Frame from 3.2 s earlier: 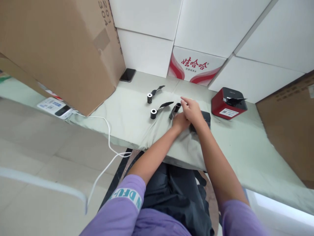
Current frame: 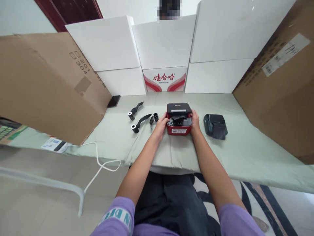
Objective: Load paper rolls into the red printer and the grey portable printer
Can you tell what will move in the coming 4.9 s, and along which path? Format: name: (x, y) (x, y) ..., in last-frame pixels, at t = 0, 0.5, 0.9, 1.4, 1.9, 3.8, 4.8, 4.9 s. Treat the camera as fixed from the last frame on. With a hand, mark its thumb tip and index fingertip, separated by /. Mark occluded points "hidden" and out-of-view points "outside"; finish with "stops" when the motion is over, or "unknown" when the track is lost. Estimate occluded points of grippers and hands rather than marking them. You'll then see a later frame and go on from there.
paper roll with long black tail: (135, 128) (135, 128) (135, 128) (135, 128) (135, 128) (176, 114) (178, 115) (178, 115)
white paper roll with dark tail: hidden (178, 111) (177, 112) (176, 111) (140, 104) (143, 112) stops
left hand: (169, 119)/(168, 112) (169, 112)/(174, 108) (176, 116)/(180, 114) (174, 111)/(175, 107) (143, 105)/(140, 106) (179, 113)/(178, 108) (166, 101)/(168, 102) (166, 104)/(168, 106)
right hand: (193, 109)/(189, 109) (193, 109)/(189, 109) (193, 109)/(189, 109) (192, 108)/(189, 110) (192, 109)/(188, 110) (192, 108)/(188, 110) (194, 103)/(187, 101) (193, 105)/(188, 105)

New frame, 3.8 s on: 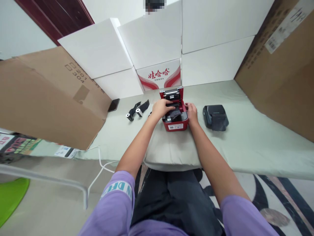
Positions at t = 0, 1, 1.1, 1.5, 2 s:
left hand: (175, 109)/(174, 104) (159, 99)/(163, 99) (160, 102)/(163, 103) (165, 110)/(163, 104) (163, 113)/(164, 110)
right hand: (188, 102)/(185, 104) (188, 96)/(182, 96) (187, 99)/(183, 100) (184, 107)/(184, 98) (184, 106)/(182, 100)

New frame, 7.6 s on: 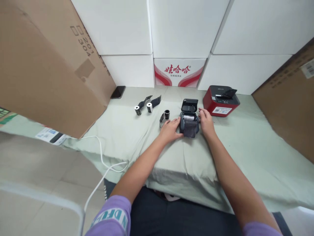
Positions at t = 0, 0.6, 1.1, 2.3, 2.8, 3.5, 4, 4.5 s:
paper roll with short black tail: (138, 111) (138, 111) (138, 111) (138, 111) (141, 96) (189, 114) (190, 116) hidden
white paper roll with grey-black tail: (189, 118) (188, 117) (188, 117) (153, 111) (152, 114) stops
left hand: (182, 134)/(181, 118) (183, 134)/(182, 117) (183, 133)/(182, 117) (182, 128)/(182, 116) (182, 127)/(183, 118) (186, 134)/(182, 115) stops
right hand: (200, 110)/(196, 107) (192, 117)/(191, 114) (188, 119)/(189, 116) (151, 115)/(150, 110) (137, 99)/(137, 95) (190, 112)/(191, 111) (192, 111)/(195, 108) (192, 114)/(190, 109)

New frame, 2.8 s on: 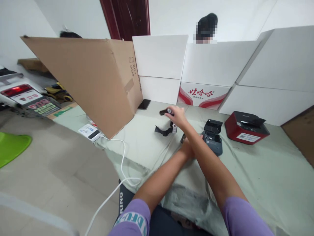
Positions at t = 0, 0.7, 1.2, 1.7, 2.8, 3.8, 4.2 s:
grey portable printer: (212, 138) (211, 140) (211, 140) (211, 142) (212, 142) (263, 162) (262, 161)
paper roll with short black tail: (169, 111) (211, 134) (211, 137) hidden hidden hidden hidden
left hand: (202, 146)/(203, 137) (206, 154)/(203, 135) (206, 155)/(203, 135) (206, 155)/(202, 131) (205, 151)/(212, 150) stops
right hand: (165, 113)/(165, 110) (212, 133)/(213, 133) (215, 132)/(217, 131) (214, 136)/(212, 130) (214, 136)/(215, 131) (253, 152)/(266, 145) (260, 153)/(262, 148)

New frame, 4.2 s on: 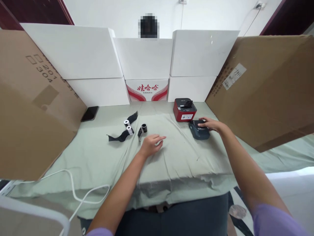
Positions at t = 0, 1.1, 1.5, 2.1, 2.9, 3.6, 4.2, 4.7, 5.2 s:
red printer: (184, 110) (173, 115) (170, 122) stops
paper roll with long black tail: hidden hidden hidden (170, 119) (168, 117) (153, 110) (120, 118) (99, 130) (101, 133)
right hand: (196, 125)/(197, 120) (176, 123)/(175, 114) (174, 121)/(175, 117) (179, 115)/(174, 112) (178, 113)/(175, 113) stops

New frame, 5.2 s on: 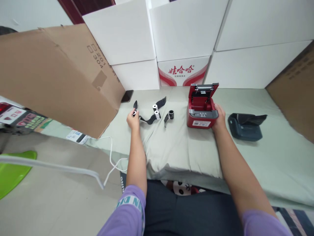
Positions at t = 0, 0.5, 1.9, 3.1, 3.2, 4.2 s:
white paper roll with grey-black tail: (158, 115) (158, 115) (148, 108) (201, 105) (201, 106) (200, 110)
left hand: (138, 112)/(135, 109) (139, 111)/(135, 109) (144, 107)/(151, 108) (202, 108)/(201, 107) unknown

